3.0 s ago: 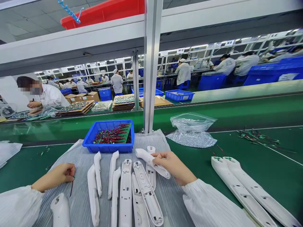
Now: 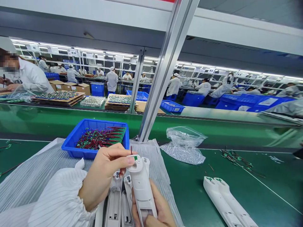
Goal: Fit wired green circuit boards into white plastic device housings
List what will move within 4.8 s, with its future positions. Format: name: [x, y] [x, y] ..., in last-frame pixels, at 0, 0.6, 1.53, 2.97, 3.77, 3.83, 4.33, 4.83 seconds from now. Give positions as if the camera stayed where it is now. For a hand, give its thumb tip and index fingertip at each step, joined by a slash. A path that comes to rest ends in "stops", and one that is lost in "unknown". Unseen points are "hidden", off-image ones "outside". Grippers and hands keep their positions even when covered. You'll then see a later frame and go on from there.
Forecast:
white plastic housing: [239, 208] [239, 208] outside [283, 209] [294, 214] stops
white plastic housing: [224, 208] [224, 208] [230, 226] [272, 209] [281, 212] stops
white plastic housing: [143, 192] [141, 191] [219, 225] [268, 211] stops
wired green circuit board: [209, 180] [209, 180] [219, 190] hidden [258, 181] stops
wired green circuit board: [135, 158] [135, 157] [197, 182] [240, 177] hidden hidden hidden hidden
bunch of wired green circuit boards: hidden hidden hidden [96, 135] [90, 134] [90, 132] [97, 125] hidden
left hand: [136, 158]/[139, 161] [136, 163]/[140, 153] [203, 185]/[200, 185] [101, 129]/[101, 131] [95, 134]/[94, 133] [95, 132]/[94, 131] [95, 123]/[95, 122] unknown
right hand: [141, 217]/[132, 178] [141, 216]/[130, 188] outside/[233, 203] [256, 196]/[256, 181] [148, 165]/[143, 168] [150, 163]/[145, 167] stops

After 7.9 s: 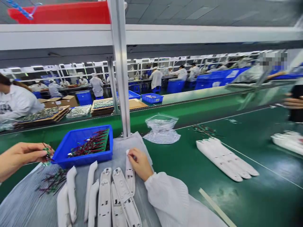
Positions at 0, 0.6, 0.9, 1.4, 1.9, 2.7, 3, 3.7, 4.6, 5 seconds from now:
white plastic housing: [130, 173] [130, 173] [130, 173] [130, 173] [130, 173] [130, 173] [129, 172] [120, 175] [120, 176] [115, 185]
wired green circuit board: hidden hidden hidden [57, 159] [110, 179] [106, 171] [103, 166] [94, 162] [94, 169] [99, 169]
right hand: [130, 156]/[128, 159] [127, 157]/[127, 163] [127, 158]/[126, 163] [127, 155]/[126, 160] [112, 181]/[114, 198] [120, 168]/[120, 183] [126, 159]/[130, 153] [115, 169]/[114, 155] [114, 173]/[115, 158] [108, 189]/[108, 166]

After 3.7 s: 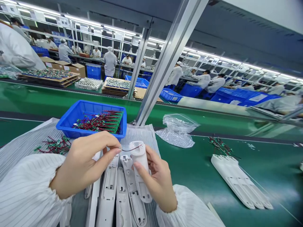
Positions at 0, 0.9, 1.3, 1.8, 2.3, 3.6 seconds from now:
white plastic housing: [141, 170] [140, 172] [132, 179] [130, 182] [130, 179] [211, 179]
wired green circuit board: [119, 149] [118, 158] [125, 161] [123, 163] [126, 157] [199, 155]
left hand: [116, 148]/[120, 152] [116, 152]/[117, 161] [120, 157]/[125, 164] [125, 167]/[116, 158] [123, 157]/[127, 161] [57, 156]/[53, 163]
right hand: [136, 162]/[136, 144] [133, 165]/[137, 149] [123, 181]/[128, 156] [125, 182]/[129, 159] [123, 178]/[125, 155] [202, 163]/[204, 160]

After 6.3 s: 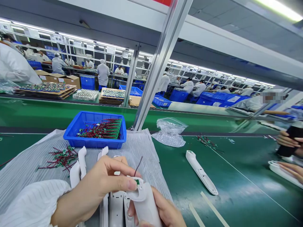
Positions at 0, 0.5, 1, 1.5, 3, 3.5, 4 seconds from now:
white plastic housing: hidden [135, 199] [162, 198] [193, 180] [193, 168] stops
white plastic housing: [131, 200] [131, 200] [131, 200] [131, 200] [131, 200] [131, 200] [132, 207]
wired green circuit board: [137, 182] [126, 174] [147, 167] [180, 156] [181, 149] stops
left hand: [135, 182]/[144, 182] [130, 181]/[133, 180] [160, 178]/[155, 167] [192, 162]/[189, 161] [84, 146]/[84, 147] [43, 162]/[37, 167] [47, 164]/[37, 170]

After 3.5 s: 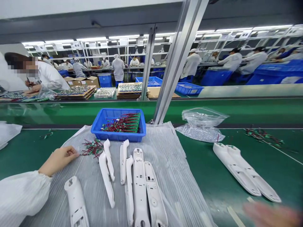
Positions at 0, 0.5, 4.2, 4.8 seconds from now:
white plastic housing: [155, 195] [155, 200] [202, 192] [224, 176]
wired green circuit board: [78, 154] [77, 155] [201, 155] [219, 152]
left hand: [79, 152]/[75, 156] [82, 154]/[76, 158] [210, 169]/[202, 160] [224, 152]/[219, 153]

